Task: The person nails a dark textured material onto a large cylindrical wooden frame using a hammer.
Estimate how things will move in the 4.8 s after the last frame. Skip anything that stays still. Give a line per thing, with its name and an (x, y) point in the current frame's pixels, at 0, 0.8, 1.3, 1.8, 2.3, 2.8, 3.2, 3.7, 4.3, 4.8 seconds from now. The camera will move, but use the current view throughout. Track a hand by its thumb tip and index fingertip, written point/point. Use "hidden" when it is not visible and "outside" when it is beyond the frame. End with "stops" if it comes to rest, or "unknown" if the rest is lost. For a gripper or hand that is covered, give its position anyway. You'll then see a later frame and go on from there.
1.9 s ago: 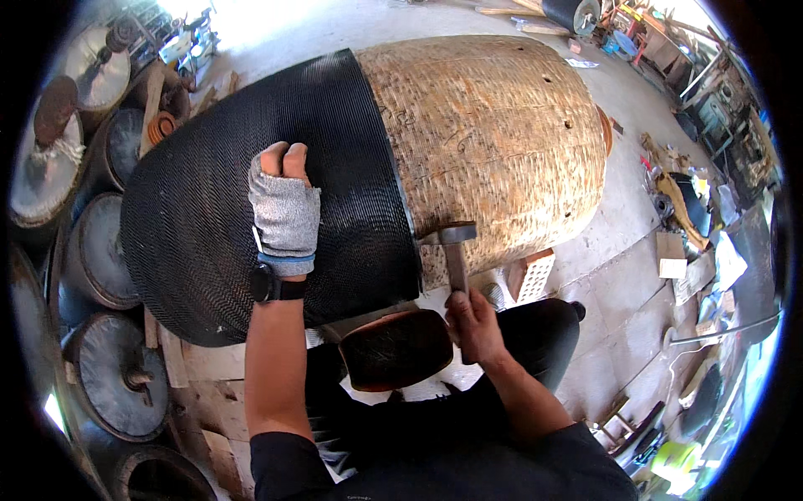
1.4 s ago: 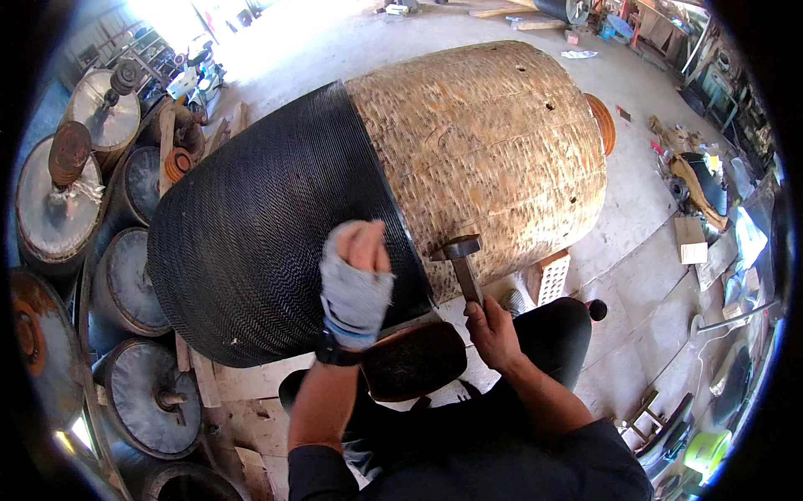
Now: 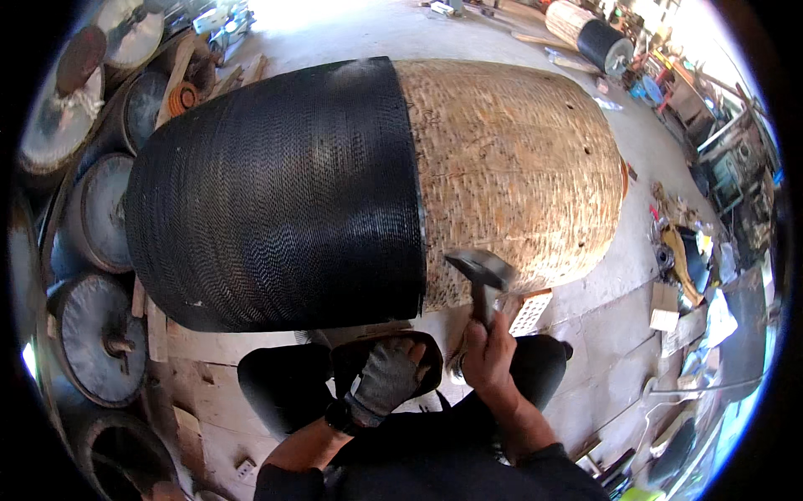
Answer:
steel hammer with wooden handle: (482, 283) (541, 312) (490, 284) (549, 324) (484, 284) (466, 277) (455, 297) (461, 295) (467, 296) (499, 304)
large wooden cylinder half covered in black textured material: (383, 193) (383, 193) (383, 193) (383, 193) (383, 193) (383, 202) (385, 211) stops
left hand: (425, 366)/(418, 343) (419, 372)/(421, 359) (357, 223)/(355, 202) (358, 215)/(360, 193) (353, 207)/(358, 183) (340, 199)/(342, 173) (398, 262)/(409, 240) (420, 290)/(429, 252) (437, 315)/(419, 271) (429, 383)/(423, 377)
right hand: (472, 325)/(478, 316) (495, 327)/(488, 323) (480, 326)/(481, 321) (484, 321)/(489, 323) (477, 318)/(483, 313) (471, 316)/(479, 312) (449, 341)/(443, 350) (461, 343)/(470, 338) (472, 344)/(483, 335) (481, 340)/(487, 335)

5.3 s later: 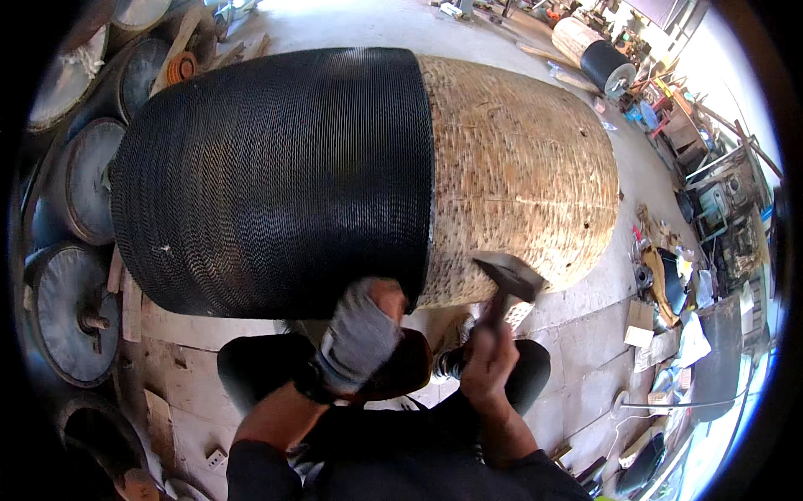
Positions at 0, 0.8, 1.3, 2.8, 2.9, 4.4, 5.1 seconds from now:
steel hammer with wooden handle: (503, 291) (525, 316) (477, 286) (458, 296) (457, 297) (507, 325) (553, 374)
left hand: (391, 309)/(391, 295) (365, 206)/(377, 183) (363, 199)/(377, 172) (426, 285)/(431, 246) (426, 285)/(430, 245) (414, 386)/(412, 376) (402, 336)/(401, 319)
right hand: (481, 328)/(484, 326) (483, 324)/(489, 312) (468, 328)/(475, 316) (456, 342)/(467, 334) (456, 342)/(467, 333) (478, 353)/(478, 343) (483, 354)/(483, 347)

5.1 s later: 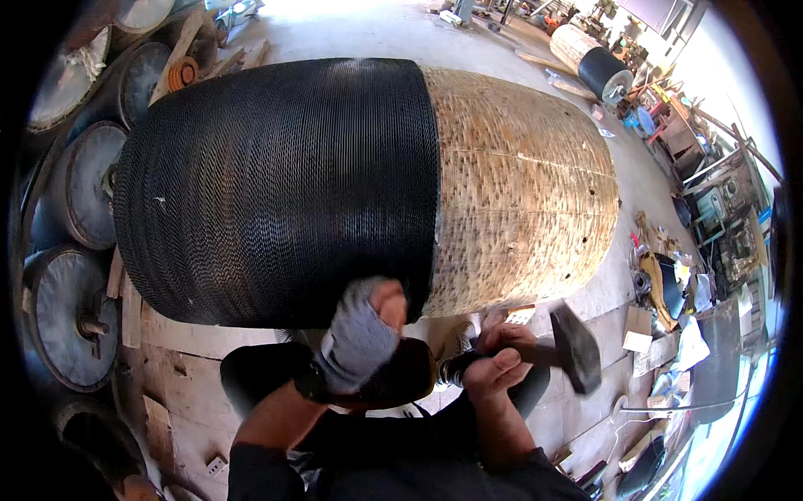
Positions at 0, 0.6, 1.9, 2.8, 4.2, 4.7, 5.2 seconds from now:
steel hammer with wooden handle: (560, 352) (482, 291) (468, 293) (451, 318) (455, 311) (485, 298) (464, 315)
large wooden cylinder half covered in black textured material: (374, 194) (374, 194) (374, 208) (371, 215) stops
left hand: (396, 314)/(395, 295) (356, 215)/(374, 189) (343, 194)/(352, 168) (427, 307)/(423, 269) (414, 390)/(414, 377) (386, 332)/(386, 316) (359, 265)/(372, 246)
right hand: (484, 332)/(483, 327) (474, 331)/(475, 320) (460, 332)/(472, 328) (453, 356)/(462, 352) (459, 356)/(463, 355) (457, 344)/(454, 350) (465, 358)/(469, 352)

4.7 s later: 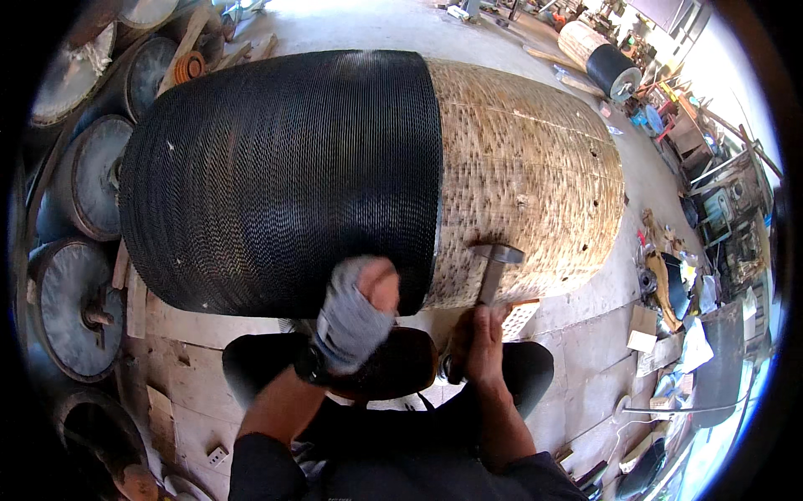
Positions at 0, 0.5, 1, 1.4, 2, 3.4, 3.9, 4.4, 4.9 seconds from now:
steel hammer with wooden handle: (494, 269) (472, 285) (522, 336) (466, 283) (461, 318) (453, 318) (508, 380) (454, 313) (477, 331)
large wooden cylinder half covered in black textured material: (378, 184) (378, 184) (378, 184) (380, 195) (388, 213) (379, 222) stops
left hand: (388, 294)/(389, 274) (363, 217)/(377, 193) (366, 217)/(376, 187) (364, 209)/(372, 186) (357, 232)/(374, 206) (418, 384)/(416, 362) (414, 394)/(414, 384) (416, 376)/(416, 362) (371, 267)/(381, 251)
right hand: (464, 317)/(460, 325) (472, 332)/(476, 326) (478, 334)/(479, 329) (467, 328)/(471, 319) (457, 356)/(469, 354) (461, 360)/(472, 349) (467, 371)/(477, 358) (461, 355)/(469, 349) (478, 363)/(477, 357)

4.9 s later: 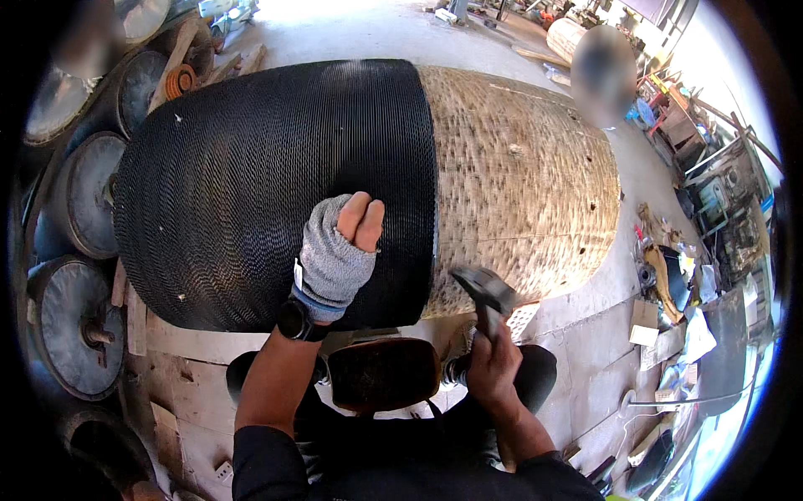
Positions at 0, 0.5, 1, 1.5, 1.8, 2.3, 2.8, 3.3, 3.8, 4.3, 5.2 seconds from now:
steel hammer with wooden handle: (484, 299) (501, 307) (490, 295) (463, 298) (466, 318) (463, 316) (468, 311) (516, 351) (474, 314) (548, 388) (469, 322)
large wooden cylinder half covered in black textured material: (374, 195) (374, 195) (375, 197) (383, 214) stops
left hand: (369, 223)/(379, 199) (362, 212)/(374, 185) (362, 207)/(370, 180) (352, 200)/(362, 170) (427, 310)/(437, 287) (434, 308)/(434, 270) (438, 314)/(422, 267) (432, 401)/(428, 386) (425, 406)/(427, 391) (426, 409)/(429, 395) (373, 286)/(377, 269)
right hand: (487, 335)/(486, 329) (475, 325)/(481, 319) (480, 336)/(486, 319) (467, 343)/(480, 336) (467, 355)/(477, 351) (466, 356)/(476, 351) (472, 353)/(482, 349) (477, 359)/(482, 347) (472, 357)/(478, 350) (493, 372)/(489, 362) (471, 356)/(476, 349)

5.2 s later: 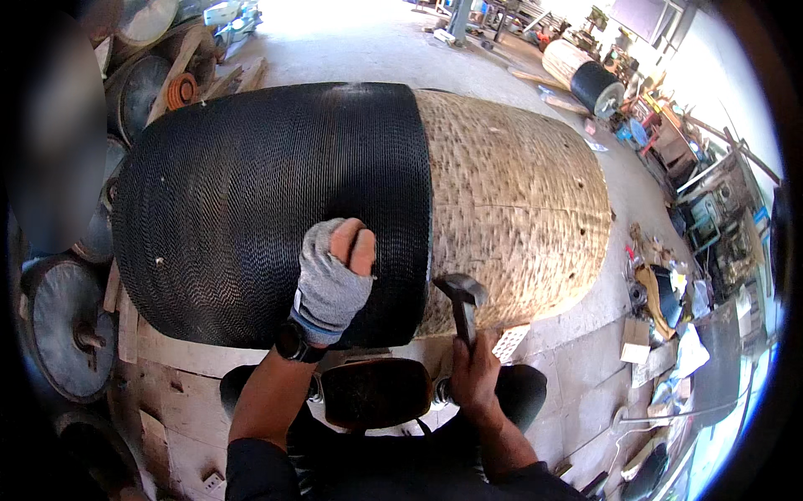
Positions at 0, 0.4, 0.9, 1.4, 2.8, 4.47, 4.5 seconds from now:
steel hammer with wooden handle: (462, 303) (498, 331) (457, 325) (455, 326) (491, 343) (459, 325) (466, 327)
left hand: (364, 250)/(369, 228) (364, 239)/(376, 211) (408, 298)/(427, 277) (416, 324)/(430, 287) (411, 408)/(412, 399) (373, 271)/(382, 248) (373, 271)/(382, 248)
right hand: (463, 339)/(468, 332) (472, 351)/(476, 341) (452, 363)/(464, 364) (452, 364)/(463, 364) (475, 382)/(479, 373) (470, 365)/(475, 364) (469, 364)/(473, 361)

